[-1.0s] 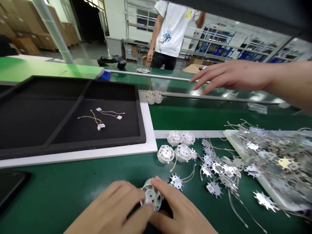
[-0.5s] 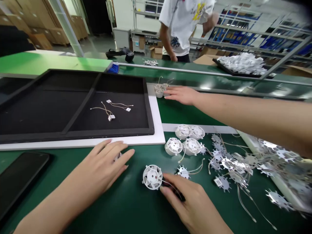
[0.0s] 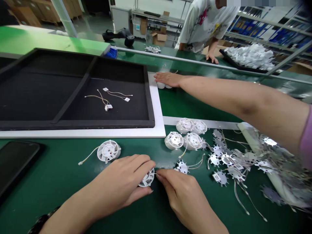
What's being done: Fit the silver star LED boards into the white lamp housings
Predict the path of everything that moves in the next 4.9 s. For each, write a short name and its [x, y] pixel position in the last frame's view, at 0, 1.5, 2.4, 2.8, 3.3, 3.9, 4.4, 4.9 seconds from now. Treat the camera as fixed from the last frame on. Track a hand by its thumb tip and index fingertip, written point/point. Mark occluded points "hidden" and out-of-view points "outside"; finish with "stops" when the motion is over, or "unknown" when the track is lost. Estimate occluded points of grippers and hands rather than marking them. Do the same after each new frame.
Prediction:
white round lamp housing: [146, 176] [137, 182] stops
silver star LED board: [182, 168] [151, 172] [144, 177] [141, 173] [140, 170] [141, 170] [141, 171] [142, 167]
left hand: [144, 186]/[153, 168] [147, 175]/[149, 174] [146, 181]/[151, 178] [141, 174]/[144, 171] [138, 168]/[145, 163] [143, 173]/[145, 166] [144, 175]/[146, 167] [140, 170]/[143, 156]
right hand: [165, 175]/[155, 183] [159, 168]/[153, 173] [146, 166]/[138, 159] [150, 169]/[140, 173] [146, 170]/[138, 183] [148, 170]/[139, 177] [140, 179]/[139, 183] [144, 169]/[146, 182]

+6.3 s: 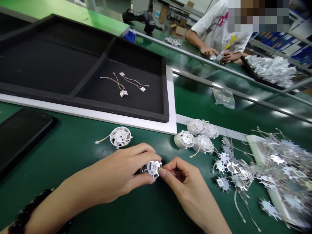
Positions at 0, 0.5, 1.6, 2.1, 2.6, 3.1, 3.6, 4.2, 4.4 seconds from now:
white round lamp housing: [152, 170] [151, 169] [152, 169] [152, 169] [153, 168] [153, 169] [153, 138] stops
white round lamp housing: [120, 137] [120, 137] [120, 137] [120, 137] [120, 137] [120, 137] [120, 137] [137, 168] [139, 167]
silver star LED board: [154, 168] [153, 168] [153, 168] [153, 167] [153, 167] [153, 169] [153, 136] stops
left hand: [153, 176]/[161, 166] [154, 179]/[158, 166] [150, 175]/[162, 166] [152, 173]/[159, 165] [154, 174]/[159, 164] [151, 173]/[159, 160] [96, 124]/[103, 122] [135, 173]/[139, 167] [140, 177]/[141, 165]
right hand: [159, 166]/[164, 179] [159, 166]/[162, 178] [171, 169]/[165, 173] [169, 168]/[163, 173] [172, 175]/[167, 165] [160, 179]/[159, 164] [169, 147]/[166, 137] [149, 168]/[142, 173] [157, 173]/[152, 181]

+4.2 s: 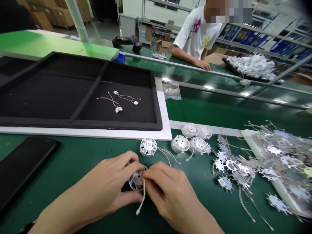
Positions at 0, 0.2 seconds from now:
right hand: [146, 177]/[141, 183] [154, 181]/[151, 190]

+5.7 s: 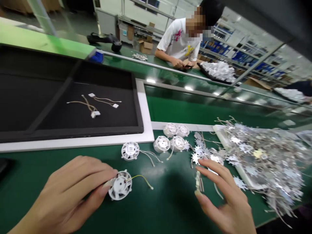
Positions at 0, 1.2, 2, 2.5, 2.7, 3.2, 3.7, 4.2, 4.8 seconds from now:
white round lamp housing: [120, 185] [113, 193] [113, 193] [113, 193] [113, 193] [113, 193] [113, 193] [113, 189] [116, 189]
silver star LED board: [198, 182] [114, 176] [119, 179] [119, 182] [118, 181] [119, 180] [120, 180] [119, 186] [120, 188]
left hand: [103, 183]/[115, 182] [115, 176]/[116, 177] [124, 174]/[116, 176] [125, 189]/[131, 165] [123, 179]/[129, 170] [122, 176]/[123, 172] [120, 176]/[123, 169] [113, 201]/[117, 176] [120, 202]/[116, 184]
right hand: [195, 183]/[192, 169] [122, 185]/[110, 184] [128, 178]/[123, 190] [130, 173]/[124, 185] [130, 174]/[120, 188] [125, 181]/[127, 193] [125, 177]/[129, 189] [127, 179]/[135, 190] [123, 183]/[131, 188]

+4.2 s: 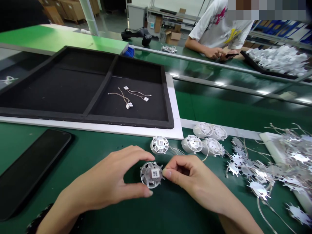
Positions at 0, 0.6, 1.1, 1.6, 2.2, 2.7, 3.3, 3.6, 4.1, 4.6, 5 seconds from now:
white round lamp housing: [151, 175] [150, 176] [151, 176] [151, 176] [151, 174] [151, 173] [153, 172] [151, 172] [150, 184] [127, 172] [124, 155]
silver star LED board: [154, 174] [152, 175] [152, 175] [152, 174] [152, 173] [151, 172] [151, 172] [150, 172] [140, 176] [125, 167] [123, 153]
left hand: [148, 185]/[152, 164] [151, 188]/[149, 170] [151, 187]/[149, 171] [151, 188]/[151, 169] [152, 182]/[157, 166] [151, 184]/[158, 168] [154, 181]/[159, 166] [154, 186]/[159, 163] [147, 218]/[158, 167] [125, 187]/[134, 154] [123, 165]/[133, 147]
right hand: [161, 169]/[168, 182] [156, 172]/[163, 178] [156, 172]/[164, 178] [157, 172]/[165, 179] [165, 171]/[163, 179] [165, 170]/[161, 178] [165, 170]/[164, 179] [165, 170]/[163, 178] [175, 180]/[165, 183] [189, 175]/[180, 171] [205, 148]/[200, 144]

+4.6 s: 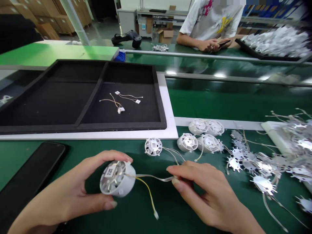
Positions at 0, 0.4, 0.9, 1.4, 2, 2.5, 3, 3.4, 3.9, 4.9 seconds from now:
white round lamp housing: [118, 179] [118, 160] stops
white round lamp housing: [188, 142] [188, 142] [188, 142] [200, 184] [167, 194] [166, 178] [167, 176] [157, 171] [157, 170] [161, 175]
silver star LED board: [113, 175] [117, 159] stops
left hand: [116, 195]/[125, 159] [118, 171]/[126, 152] [120, 159]/[125, 153] [126, 173]/[139, 177] [164, 206]/[170, 180] [159, 184]/[165, 178] [150, 186]/[155, 198] [159, 201]/[159, 205] [153, 197]/[158, 201] [163, 183]/[169, 179]
right hand: [178, 178]/[168, 174] [196, 146]/[191, 143] [205, 142]/[197, 141] [209, 172]/[204, 167] [170, 187]/[154, 174] [188, 187]/[172, 164] [165, 187]/[159, 168] [175, 172]/[167, 170] [164, 186]/[168, 198] [181, 180]/[171, 176]

